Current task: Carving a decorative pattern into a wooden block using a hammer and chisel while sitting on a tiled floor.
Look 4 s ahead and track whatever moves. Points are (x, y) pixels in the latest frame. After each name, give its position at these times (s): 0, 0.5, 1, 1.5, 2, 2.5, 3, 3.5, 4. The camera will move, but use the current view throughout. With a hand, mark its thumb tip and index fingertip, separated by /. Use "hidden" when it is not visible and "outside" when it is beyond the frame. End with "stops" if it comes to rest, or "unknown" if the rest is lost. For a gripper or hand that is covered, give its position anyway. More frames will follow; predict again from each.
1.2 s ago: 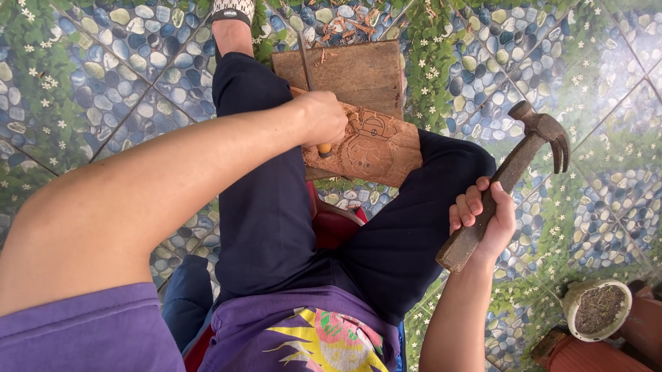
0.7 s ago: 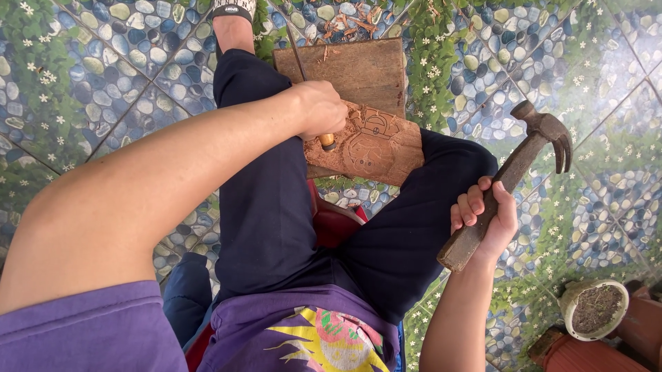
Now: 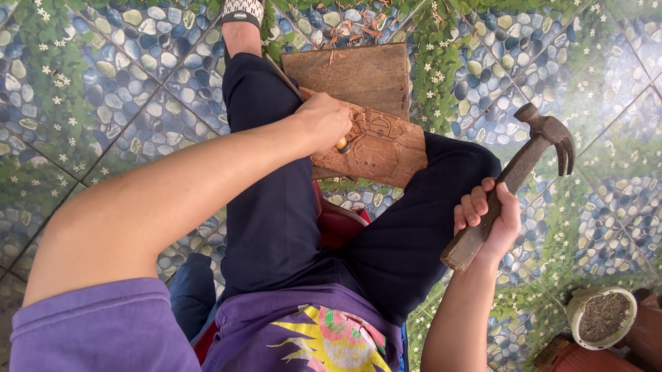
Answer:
claw hammer with dark handle: (514, 176) (516, 173) (518, 173) (514, 169) (511, 169) (512, 167) (487, 116) (526, 54) (468, 78)
chisel with orange wooden handle: (312, 112) (343, 99) (339, 44) (333, 52) (334, 49) (354, 63) (366, 65) (368, 69) (365, 73)
left hand: (325, 138)/(330, 130) (370, 113)/(357, 106) (368, 14)/(371, 37) (379, 17)/(356, 52) (376, 25)/(365, 45) (401, 40)/(393, 62) (406, 48)/(390, 66) (402, 51)/(393, 67) (401, 56)/(388, 72)
right hand: (502, 187)/(489, 186) (502, 186)/(489, 188) (505, 185)/(492, 189) (503, 185)/(489, 185) (502, 182)/(489, 183) (503, 182)/(490, 183) (468, 138)/(452, 150) (516, 65)/(493, 85) (455, 79)/(443, 104)

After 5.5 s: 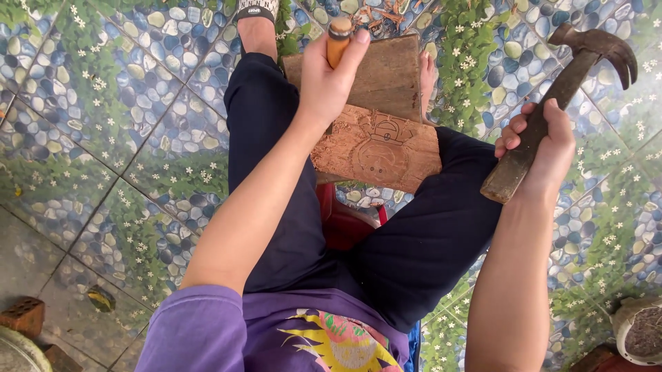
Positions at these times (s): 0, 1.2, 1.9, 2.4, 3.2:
claw hammer with dark handle: (553, 101) (496, 110) (503, 78) (528, 158) (555, 168)
chisel with orange wooden handle: (332, 65) (344, 81) (342, 82) (343, 94) (317, 98)
left hand: (366, 36)/(348, 67) (387, 59)/(371, 79) (380, 60)/(363, 81) (401, 96)/(399, 96) (330, 138)/(341, 126)
right hand: (551, 102)/(526, 111) (472, 145)/(453, 154) (490, 94)/(457, 114) (515, 164)/(496, 172) (541, 171)/(517, 176)

